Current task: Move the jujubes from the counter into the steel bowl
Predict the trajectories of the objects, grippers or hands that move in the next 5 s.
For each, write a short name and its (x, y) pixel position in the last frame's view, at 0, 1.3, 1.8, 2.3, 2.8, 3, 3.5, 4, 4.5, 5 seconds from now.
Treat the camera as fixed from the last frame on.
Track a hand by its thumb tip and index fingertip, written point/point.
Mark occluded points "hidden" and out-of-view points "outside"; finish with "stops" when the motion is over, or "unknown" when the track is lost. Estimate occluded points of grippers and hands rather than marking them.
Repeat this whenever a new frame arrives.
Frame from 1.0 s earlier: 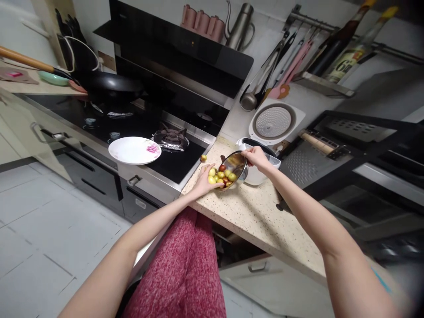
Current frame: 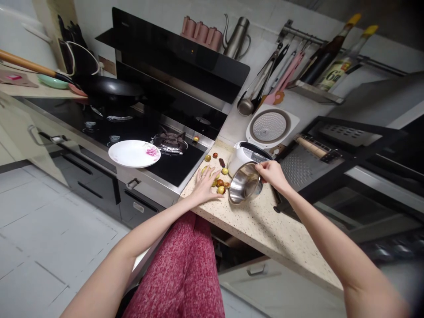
steel bowl: (245, 183) (232, 215) (233, 217) (231, 217) (231, 216) (230, 215) (230, 213) (230, 214) (230, 213) (229, 210)
small red and yellow jujube: hidden hidden hidden hidden hidden (230, 186) (223, 202) (223, 202) (226, 203) (227, 203)
left hand: (224, 198)/(221, 171) (221, 183)/(228, 188) (221, 188)/(223, 198) (222, 190)/(225, 200) (220, 190)/(222, 200) (218, 188)/(221, 199) (219, 190)/(221, 202) (219, 189)/(220, 201) (220, 189)/(220, 202) (215, 176)/(220, 179)
right hand: (256, 168)/(260, 176) (247, 196)/(251, 206) (230, 187)/(225, 180) (229, 187)/(226, 183) (244, 185)/(238, 178) (239, 190)/(233, 183) (229, 202)/(223, 202) (230, 204)/(224, 202) (229, 208)/(224, 201) (227, 210)/(222, 204)

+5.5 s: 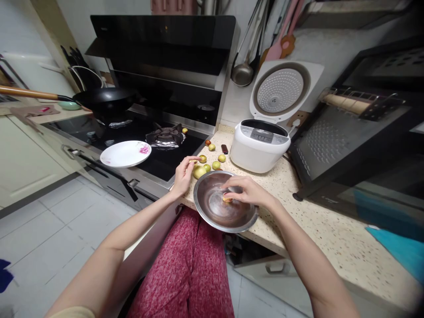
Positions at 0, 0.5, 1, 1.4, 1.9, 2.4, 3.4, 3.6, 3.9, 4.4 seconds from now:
yellow-green jujube: (184, 130) (184, 130) (185, 129) (187, 129) (206, 156) (221, 186) (217, 194) stops
left hand: (194, 161)/(201, 160) (194, 162)/(203, 162) (192, 162)/(201, 158) (193, 163)/(203, 160) (200, 184)/(214, 187) (200, 188)/(209, 196) (207, 188)/(220, 189) (205, 203)/(221, 196) (203, 197)/(221, 193) (200, 197)/(216, 193)
right hand: (224, 197)/(221, 191) (209, 148)/(205, 146) (183, 132)/(184, 128) (184, 132)/(184, 128) (209, 161)/(201, 151) (222, 192)/(214, 183) (225, 177)/(219, 173) (228, 174)/(221, 170) (227, 176)/(220, 171) (228, 162)/(222, 158)

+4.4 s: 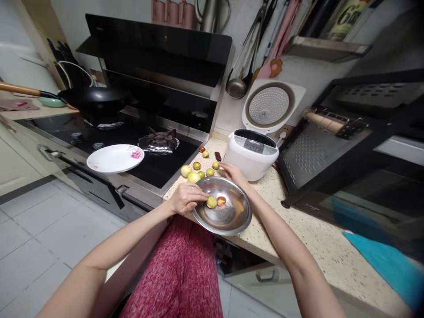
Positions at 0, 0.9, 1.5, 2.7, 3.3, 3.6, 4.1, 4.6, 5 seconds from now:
yellow-green jujube: (216, 165) (235, 165) (219, 205) (216, 210) stops
red jujube with yellow tip: (202, 150) (202, 150) (202, 150) (202, 150) (202, 150) (200, 148) (207, 162) (213, 164) (222, 179)
right hand: (222, 170)/(215, 165) (234, 170)/(230, 161) (220, 211)/(212, 203) (221, 196)/(217, 193) (210, 161)/(207, 152) (199, 155)/(196, 148) (206, 166)/(201, 163) (213, 168)/(209, 163) (221, 184)/(219, 176)

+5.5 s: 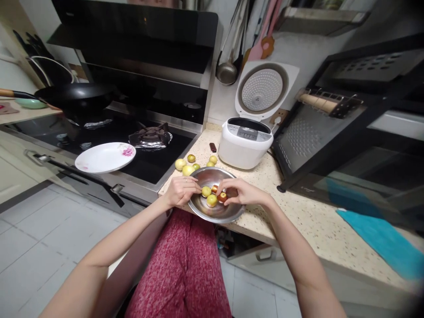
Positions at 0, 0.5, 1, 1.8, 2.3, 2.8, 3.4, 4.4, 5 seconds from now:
steel bowl: (216, 195) (216, 195) (217, 195) (224, 202) (230, 207) stops
red jujube with yellow tip: (223, 196) (222, 200) (232, 208) stops
large dark red and yellow jujube: hidden hidden hidden hidden (203, 176) (202, 176) (201, 174) (216, 197) (218, 197)
left hand: (193, 192)/(203, 195) (192, 192)/(203, 194) (192, 193)/(203, 195) (192, 170)/(199, 162) (198, 174)/(208, 166) (201, 182)/(211, 175) (200, 180)/(205, 170) (212, 202)/(221, 198) (214, 201)/(221, 199)
right hand: (222, 205)/(217, 197) (223, 204)/(216, 201) (219, 193)/(216, 190) (229, 183)/(218, 172) (225, 181)/(218, 176) (223, 182)/(218, 180) (223, 181)/(216, 177) (223, 183)/(216, 179) (225, 184)/(219, 181)

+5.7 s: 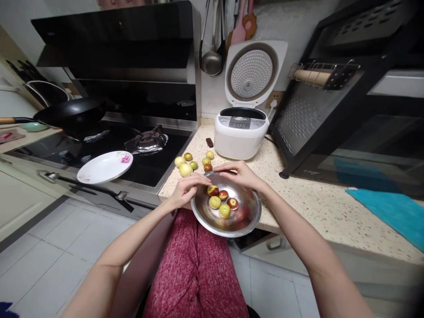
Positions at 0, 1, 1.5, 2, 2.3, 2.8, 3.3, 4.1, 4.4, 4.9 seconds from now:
steel bowl: (226, 203) (221, 206) (221, 206) (221, 205) (220, 197) stops
reddish-brown jujube: (208, 168) (207, 169) (209, 170) (223, 155) (216, 175) (214, 183) stops
yellowish jujube: (210, 155) (210, 155) (210, 155) (210, 155) (210, 155) (210, 155) (210, 155) (211, 156) (224, 153) (223, 180)
left hand: (201, 186)/(212, 187) (196, 195)/(206, 196) (189, 196)/(204, 197) (188, 193)/(202, 195) (189, 188)/(201, 191) stops
right hand: (219, 175)/(212, 172) (211, 175)/(204, 168) (211, 176)/(206, 170) (221, 163)/(218, 154) (218, 182)/(213, 175) (218, 186)/(211, 185) (223, 161)/(218, 161) (211, 162)/(205, 159) (223, 158)/(218, 152) (222, 185)/(214, 181)

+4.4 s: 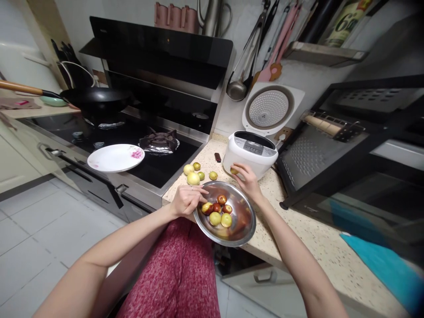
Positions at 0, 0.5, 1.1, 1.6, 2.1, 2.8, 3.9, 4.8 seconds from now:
yellowish jujube: (234, 170) (231, 197) (230, 200) (230, 203) (228, 201) (228, 201) hidden hidden
green jujube with brown specks: (213, 176) (213, 176) (213, 176) (213, 176) (213, 176) (213, 175) (213, 199) (209, 202)
right hand: (232, 175)/(228, 168) (229, 202)/(222, 196) (230, 205)/(221, 196) (228, 201)/(223, 201) (230, 178)/(225, 178) (212, 179)/(210, 174) (215, 205)/(206, 196) (217, 205)/(209, 203)

